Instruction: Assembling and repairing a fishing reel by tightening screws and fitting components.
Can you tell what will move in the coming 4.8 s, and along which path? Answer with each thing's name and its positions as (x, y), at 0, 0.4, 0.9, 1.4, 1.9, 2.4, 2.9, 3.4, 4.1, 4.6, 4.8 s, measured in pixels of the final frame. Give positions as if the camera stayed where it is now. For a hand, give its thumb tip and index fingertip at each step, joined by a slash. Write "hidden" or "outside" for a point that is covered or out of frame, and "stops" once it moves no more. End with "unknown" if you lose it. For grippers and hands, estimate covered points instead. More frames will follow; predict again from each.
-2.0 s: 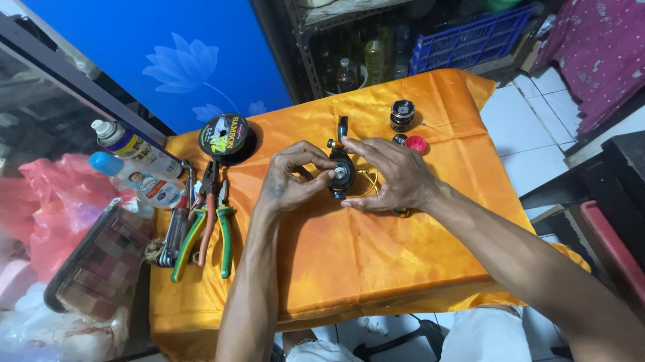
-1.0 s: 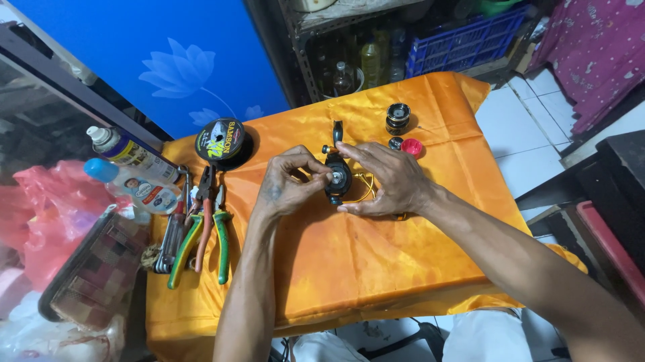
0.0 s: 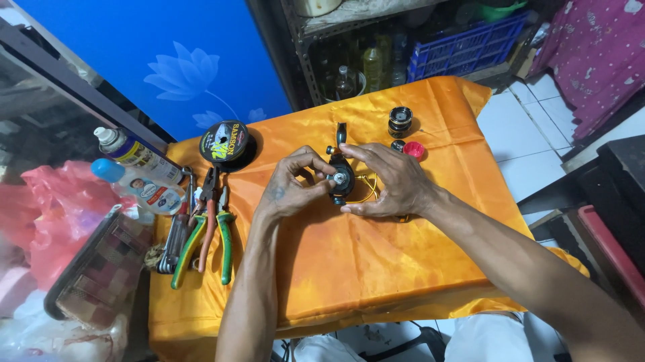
right hand: (342, 207)/(340, 147) (342, 207)/(339, 149) (341, 208)/(338, 150) (341, 208)/(338, 149) (341, 208)/(338, 150) (341, 207)/(338, 150) (342, 209)/(338, 151) (343, 208)/(339, 150) (343, 205)/(344, 172) stops

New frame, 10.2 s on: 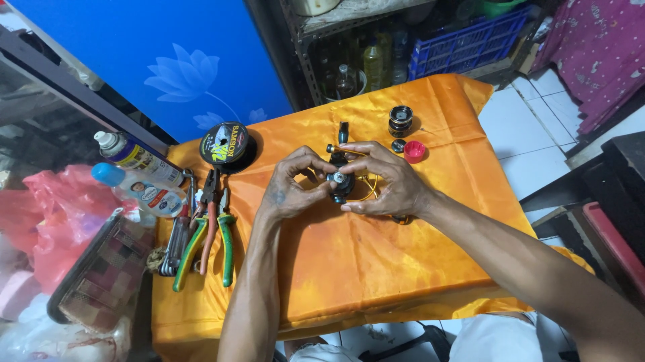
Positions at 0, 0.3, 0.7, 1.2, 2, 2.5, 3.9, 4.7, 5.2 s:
right hand: (342, 207)/(341, 171) (342, 207)/(340, 171) (342, 206)/(341, 172) (341, 205)/(342, 173) (340, 206)/(343, 177) (339, 206)/(342, 178) (342, 206)/(341, 184) (343, 208)/(339, 187) (342, 206)/(340, 173)

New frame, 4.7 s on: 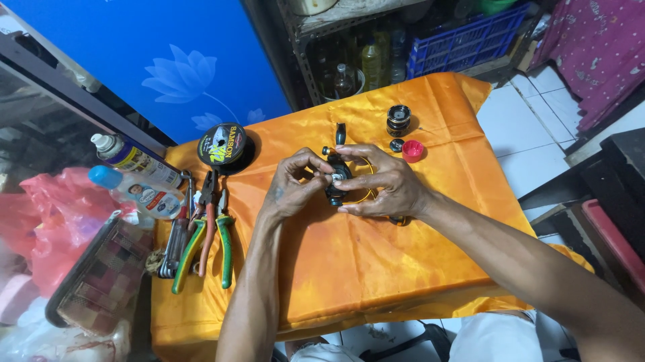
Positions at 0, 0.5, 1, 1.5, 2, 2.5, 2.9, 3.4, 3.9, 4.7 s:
left hand: (332, 179)/(332, 169) (336, 188)/(332, 165) (338, 188)/(333, 148) (338, 187)/(334, 154) (334, 186)/(319, 149) (336, 184)/(323, 176) (335, 183)/(325, 174) (335, 182)/(326, 175) (333, 181)/(326, 175) (325, 183)/(321, 157)
right hand: (341, 208)/(337, 187) (341, 206)/(338, 172) (339, 209)/(334, 172) (339, 206)/(340, 176) (337, 208)/(341, 171) (338, 209)/(340, 169) (338, 209)/(340, 170) (337, 210)/(339, 169) (338, 209)/(338, 172) (340, 206)/(341, 168)

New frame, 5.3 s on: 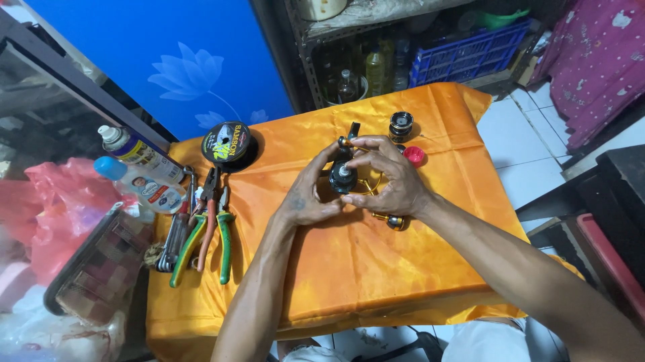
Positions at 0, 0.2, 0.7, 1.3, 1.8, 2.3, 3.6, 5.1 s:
left hand: (342, 201)/(342, 141) (352, 200)/(344, 144) (359, 201)/(343, 150) (363, 194)/(341, 156) (360, 195)/(344, 160) (361, 193)/(345, 161) (365, 193)/(345, 159) (348, 185)/(328, 154)
right hand: (343, 199)/(346, 163) (344, 199)/(345, 163) (344, 202)/(343, 161) (345, 208)/(344, 171) (348, 196)/(343, 175) (348, 193)/(346, 174) (347, 189)/(346, 175) (397, 155)/(395, 143)

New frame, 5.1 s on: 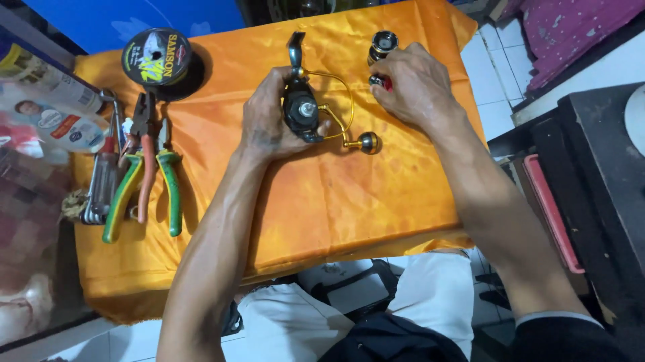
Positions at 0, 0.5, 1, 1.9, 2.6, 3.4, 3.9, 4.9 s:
black fishing reel with gold handle: (301, 109) (306, 110) (309, 107) (314, 109) stops
black and gold reel spool: (383, 47) (383, 47) (383, 30) (328, 102) stops
left hand: (322, 119)/(299, 78) (332, 126)/(305, 84) (341, 131)/(315, 80) (347, 137)/(322, 76) (343, 134)/(320, 78) stops
right hand: (376, 85)/(375, 71) (373, 55)/(397, 11) (376, 37)/outside (325, 119)/(324, 78) (320, 122)/(326, 77) (334, 113)/(329, 75) (326, 121)/(326, 78) (335, 119)/(326, 78)

